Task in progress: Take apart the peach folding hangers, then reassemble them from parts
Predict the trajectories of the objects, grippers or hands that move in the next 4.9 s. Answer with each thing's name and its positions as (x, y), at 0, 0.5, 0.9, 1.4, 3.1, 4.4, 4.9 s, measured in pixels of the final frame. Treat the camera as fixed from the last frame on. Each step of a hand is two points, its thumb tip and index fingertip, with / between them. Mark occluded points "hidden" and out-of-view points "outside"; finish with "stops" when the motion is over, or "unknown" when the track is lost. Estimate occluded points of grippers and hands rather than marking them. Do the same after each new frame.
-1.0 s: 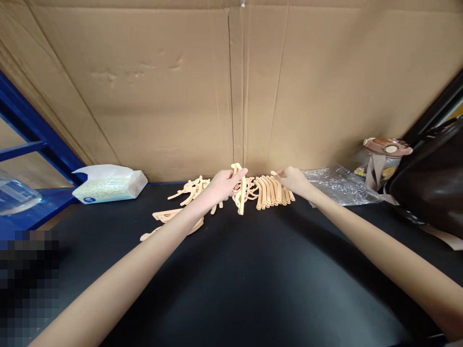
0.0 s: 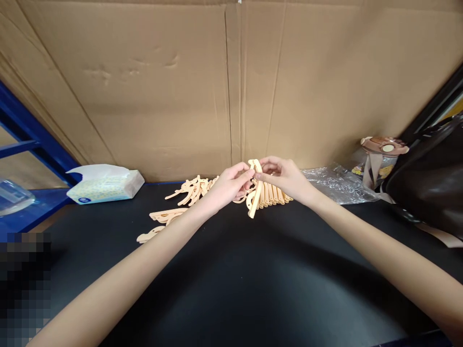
peach folding hanger: (257, 185) (266, 178) (299, 210) (252, 171) hidden hidden hidden
peach folding hanger: (168, 216) (168, 216) (168, 216) (168, 216) (173, 222) (222, 245) (266, 209)
left hand: (253, 170)/(250, 179) (249, 172)/(249, 180) (242, 173)/(245, 184) (252, 176)/(255, 185) (161, 224)/(156, 221) (205, 188)/(206, 182) (224, 158)/(223, 174)
right hand: (256, 174)/(252, 166) (264, 167)/(260, 167) (263, 177)/(265, 186) (283, 156)/(285, 150) unknown

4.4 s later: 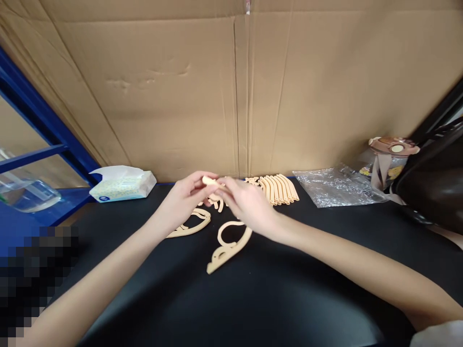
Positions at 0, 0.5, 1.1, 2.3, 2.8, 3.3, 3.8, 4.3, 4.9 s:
peach folding hanger: (237, 236) (275, 206) (250, 183) (243, 168) (237, 189) (257, 157) (253, 161) (266, 178) (246, 172)
left hand: (218, 187)/(217, 181) (234, 159)/(233, 174) (227, 169)/(227, 178) (243, 183)/(240, 186) (242, 166)/(236, 181) (238, 157)/(241, 169) (243, 163)/(241, 177) (247, 166)/(254, 185) (238, 173)/(238, 177)
right hand: (217, 192)/(219, 188) (258, 178)/(249, 174) (272, 144)/(273, 122) (253, 154)/(249, 165) (260, 175)/(264, 181) (249, 156)/(250, 163) (256, 162)/(254, 166) (279, 140)/(276, 142) (254, 170)/(256, 175)

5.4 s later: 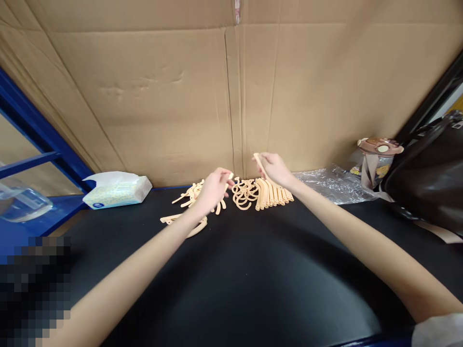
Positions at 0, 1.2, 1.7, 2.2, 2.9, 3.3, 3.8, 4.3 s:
peach folding hanger: (191, 227) (237, 235) (281, 212) (234, 178) (236, 196) (232, 209) (260, 188) (299, 209)
left hand: (228, 176)/(230, 173) (232, 182)/(229, 197) (228, 181)/(226, 191) (236, 187)/(237, 188) (237, 212)/(243, 203) (238, 188)/(235, 200) (244, 178)/(242, 191) (246, 175)/(248, 187)
right hand: (255, 158)/(252, 168) (231, 197)/(228, 189) (254, 179)/(250, 188) (265, 184)/(267, 178) (263, 197)/(252, 195) (271, 170)/(272, 177) (252, 178)/(249, 182) (267, 174)/(265, 185)

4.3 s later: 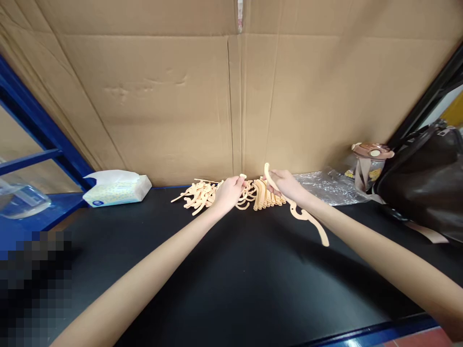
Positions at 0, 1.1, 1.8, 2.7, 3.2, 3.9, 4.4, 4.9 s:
peach folding hanger: (295, 207) (252, 194) hidden hidden hidden hidden hidden hidden
left hand: (245, 175)/(246, 187) (252, 195)/(250, 206) (214, 180)/(211, 186) (197, 187)/(199, 185) (245, 257)/(245, 225) (242, 259)/(247, 230) (234, 244)/(241, 229) (193, 203)/(183, 213)
right hand: (265, 174)/(263, 185) (263, 199)/(259, 201) (278, 165)/(275, 170) (287, 192)/(281, 195) (262, 254)/(251, 225) (267, 257)/(254, 228) (268, 258)/(255, 230) (272, 257)/(256, 232)

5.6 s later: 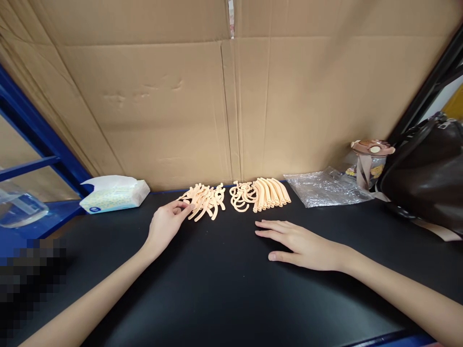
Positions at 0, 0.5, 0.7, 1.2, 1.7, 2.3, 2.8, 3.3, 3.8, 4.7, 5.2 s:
peach notched hanger end piece: (195, 204) (229, 209) (232, 223) (232, 245) (230, 246) (230, 246) (230, 246) (230, 246) (230, 246) (230, 246) (235, 243)
peach notched hanger end piece: hidden hidden hidden hidden (199, 208) (199, 208) (196, 207) (228, 216) (231, 247) (233, 254) (236, 249)
left hand: (194, 205)/(189, 211) (218, 224)/(212, 227) (217, 237)/(210, 238) (213, 255)/(208, 251) (199, 218)/(190, 225) (195, 218)/(190, 221) (197, 212)/(193, 216) (213, 230)/(209, 232) (213, 257)/(210, 258) (212, 255)/(210, 255) (229, 265)/(251, 258)

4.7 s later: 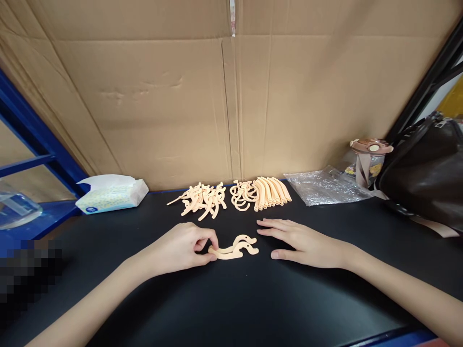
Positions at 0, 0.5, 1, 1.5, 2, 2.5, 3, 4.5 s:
peach notched hanger end piece: (235, 246) (238, 241) (231, 230) (224, 221) (224, 223) (224, 221) (226, 224) (230, 225)
peach notched hanger end piece: (236, 253) (239, 248) (233, 234) (225, 225) (226, 226) (225, 224) (227, 227) (230, 230)
pair of curved peach hanger arms: (283, 189) (283, 189) (283, 189) (283, 189) (283, 189) (280, 187) (285, 180) (271, 226)
left hand: (214, 254)/(212, 255) (232, 264)/(254, 256) (226, 251)/(244, 237) (220, 242)/(232, 229) (220, 240)/(236, 230) (220, 242)/(233, 226) (219, 240)/(234, 229) (226, 241)/(236, 228)

